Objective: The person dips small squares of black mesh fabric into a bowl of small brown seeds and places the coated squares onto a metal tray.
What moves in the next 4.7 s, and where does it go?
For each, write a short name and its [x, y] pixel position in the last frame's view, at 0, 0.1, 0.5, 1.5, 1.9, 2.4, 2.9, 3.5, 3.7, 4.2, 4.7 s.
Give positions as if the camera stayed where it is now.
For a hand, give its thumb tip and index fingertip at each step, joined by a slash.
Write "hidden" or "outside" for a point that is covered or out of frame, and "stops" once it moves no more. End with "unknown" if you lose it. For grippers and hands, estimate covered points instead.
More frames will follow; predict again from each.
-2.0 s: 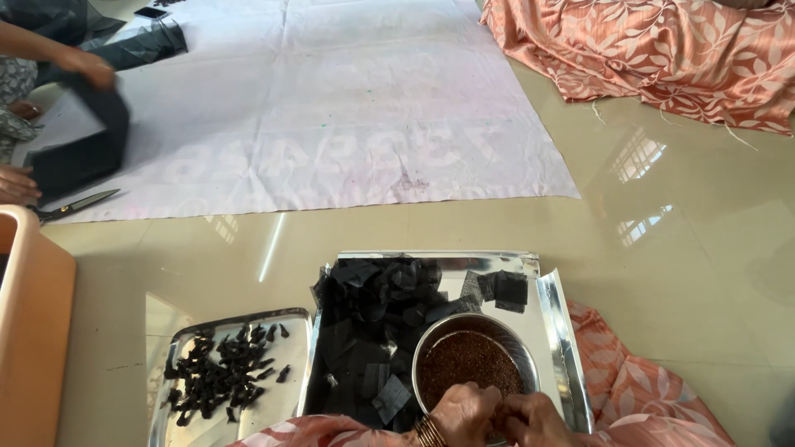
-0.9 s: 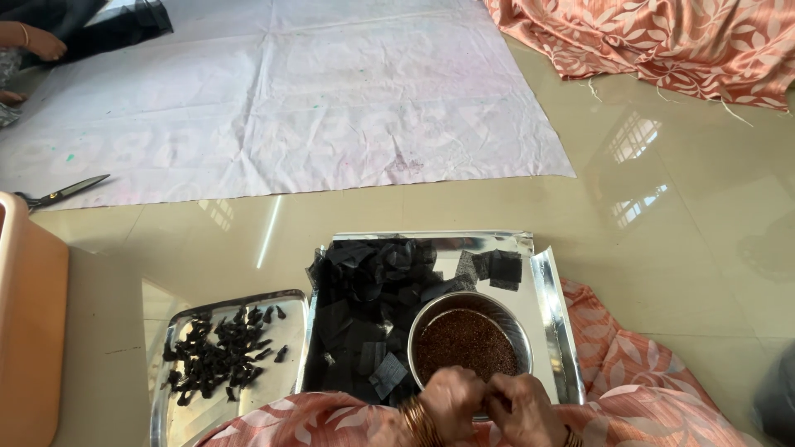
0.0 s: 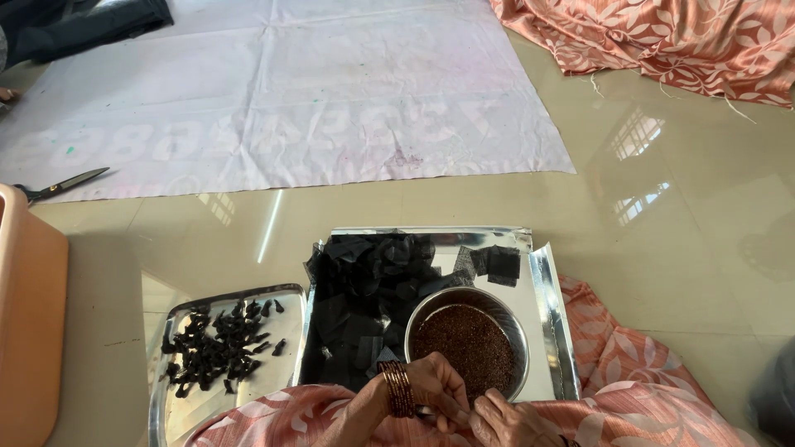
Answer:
small twisted black mesh bundle: [471, 411] [470, 409] [489, 379] [470, 383] [480, 393] [466, 340] hidden hidden hidden hidden hidden
black mesh fabric square: hidden hidden hidden hidden hidden hidden hidden hidden [386, 313] [412, 325] [442, 328]
left hand: [462, 417]/[461, 415] [462, 415]/[464, 412] [484, 395]/[478, 381] [461, 374]/[462, 373] [474, 403]/[472, 384] [463, 341]/[456, 337] [261, 294]/[251, 300] [277, 256]/[286, 265] [343, 270]/[338, 275] [406, 319]/[405, 325] [432, 323]/[425, 327]
right hand: [484, 425]/[480, 415] [479, 405]/[482, 408] [491, 371]/[487, 389] [490, 390]/[478, 376] [477, 394]/[471, 371] [475, 346]/[476, 345] [394, 330]/[399, 321] [385, 332]/[370, 318] [395, 307]/[394, 307] [419, 322]/[421, 293] [459, 323]/[470, 303]

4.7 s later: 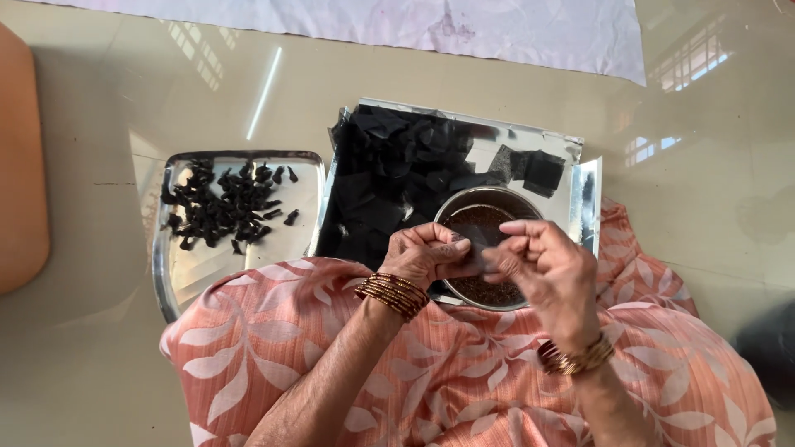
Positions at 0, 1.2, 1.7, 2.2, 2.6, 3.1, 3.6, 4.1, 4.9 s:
black mesh fabric square: [471, 247] [479, 253] [484, 260] [480, 260] [482, 261] [484, 263] [483, 259] [484, 252] [500, 267]
left hand: [461, 240]/[452, 243] [476, 259]/[481, 243] [475, 265]/[482, 249] [469, 263]/[475, 249] [468, 255]/[474, 253] [470, 256]/[475, 254] [459, 250]/[470, 247] [466, 250]/[469, 247] [483, 270]/[489, 259]
right hand: [497, 245]/[512, 225] [490, 252]/[488, 250] [506, 253]/[498, 248] [497, 255]/[494, 252] [496, 257]/[494, 256] [500, 259]/[495, 255] [511, 259]/[499, 250] [494, 276]/[485, 249] [518, 276]/[516, 257]

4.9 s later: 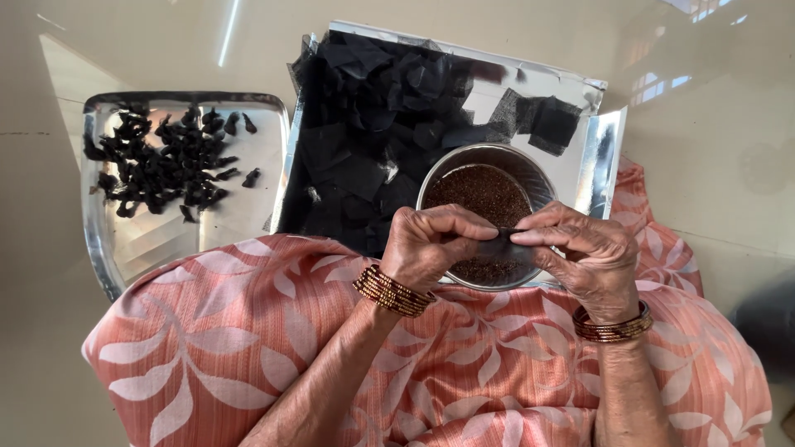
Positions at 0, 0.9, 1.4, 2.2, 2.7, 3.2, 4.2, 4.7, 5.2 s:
black mesh fabric square: [503, 243] [487, 236] [493, 224] [493, 238] [489, 246] [497, 252] [501, 255] [503, 262] [506, 267]
left hand: [482, 245]/[490, 234] [471, 231]/[475, 227] [467, 216]/[468, 208] [483, 231]/[484, 233] [491, 230]/[483, 235] [496, 251]/[487, 246] [489, 256]/[485, 247] [492, 262]/[495, 244] [496, 260]/[494, 256]
right hand: [523, 254]/[523, 233] [492, 246]/[490, 237] [497, 230]/[496, 221] [493, 241]/[494, 232] [513, 261]/[483, 224] [515, 274]/[509, 257] [517, 271]/[507, 248] [504, 273]/[504, 256] [514, 260]/[519, 265]

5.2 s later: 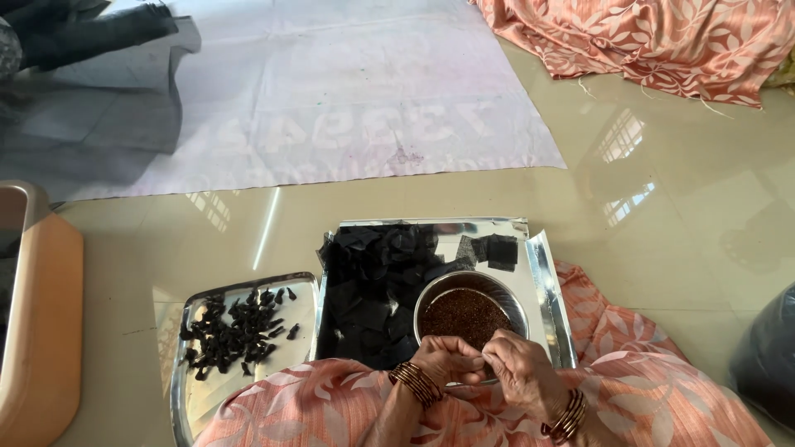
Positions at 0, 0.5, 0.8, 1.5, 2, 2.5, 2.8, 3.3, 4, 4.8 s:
black mesh fabric square: [484, 361] [477, 361] [471, 357] [472, 363] [484, 357] [473, 362] [481, 361] [470, 368] [478, 381] [468, 367]
left hand: [478, 359]/[476, 356] [469, 362]/[469, 353] [466, 358]/[458, 344] [462, 362]/[465, 356] [476, 361]/[486, 351] [461, 364]/[466, 355] [489, 384]/[475, 375] [465, 376]/[464, 371] [469, 405]/[472, 384] [457, 376]/[462, 365]
right hand: [483, 352]/[491, 356] [485, 363]/[481, 358] [480, 362]/[474, 351] [487, 372]/[481, 358] [481, 357]/[477, 364] [483, 371]/[479, 360] [480, 367]/[479, 365] [472, 366]/[474, 379] [478, 381]/[483, 391] [492, 385]/[476, 357]

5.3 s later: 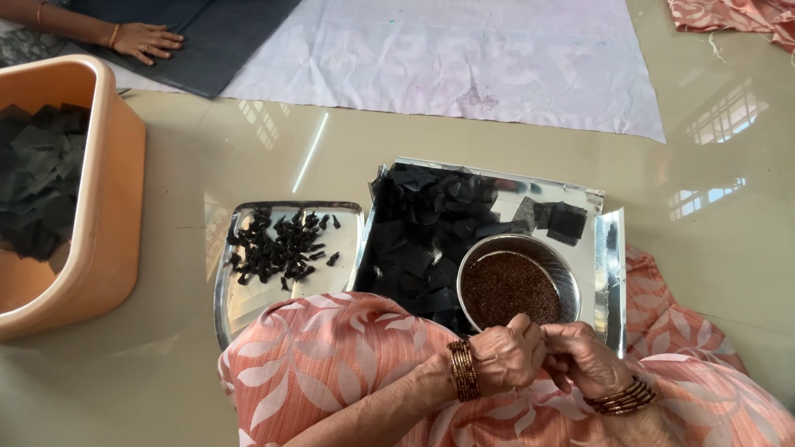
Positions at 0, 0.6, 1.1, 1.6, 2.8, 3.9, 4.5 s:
black mesh fabric square: [544, 341] [519, 326] [522, 313] hidden hidden hidden hidden
black mesh fabric square: hidden hidden hidden hidden [457, 251] [473, 258] [472, 279]
left hand: [531, 356]/[524, 344] [506, 333]/[512, 324] [527, 346]/[528, 311] [309, 199]/[301, 199] [455, 257]/[460, 251] [456, 255]/[460, 260] [475, 265]/[460, 269]
right hand: [547, 342]/[541, 356] [540, 337]/[519, 313] [531, 307]/[534, 327] [447, 287]/[432, 276] [475, 251]/[472, 246] [483, 263]/[485, 255] [450, 291]/[472, 251]

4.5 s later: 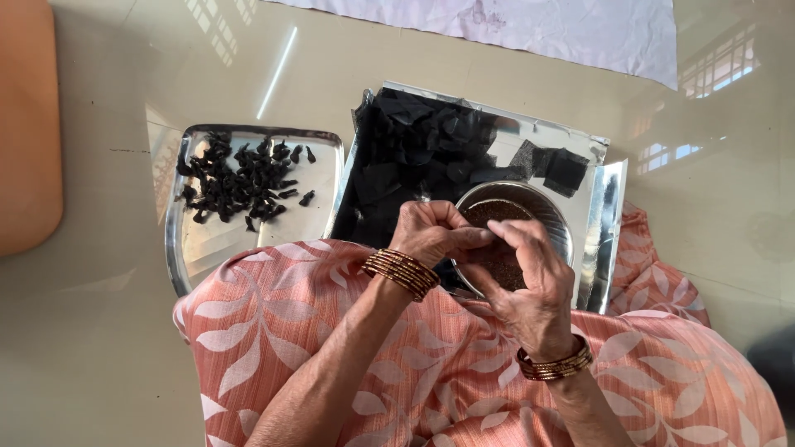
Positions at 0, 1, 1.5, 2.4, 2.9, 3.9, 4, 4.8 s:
black mesh fabric square: [479, 246] [514, 254] [532, 255] [531, 261] [506, 249] [502, 244] [509, 246] [509, 249]
left hand: [485, 231]/[466, 234] [497, 246]/[491, 236] [511, 267]/[523, 234] [505, 266]/[507, 239] [491, 246]/[486, 240] [490, 243]/[494, 229] [499, 251]/[502, 233] [506, 257]/[512, 236]
right hand: [464, 267]/[500, 222] [556, 236]/[536, 248] [566, 248]/[556, 249] [569, 261]/[564, 262] [526, 239]/[523, 249] [536, 232]/[532, 242] [526, 233]/[526, 242] [542, 225]/[557, 230]

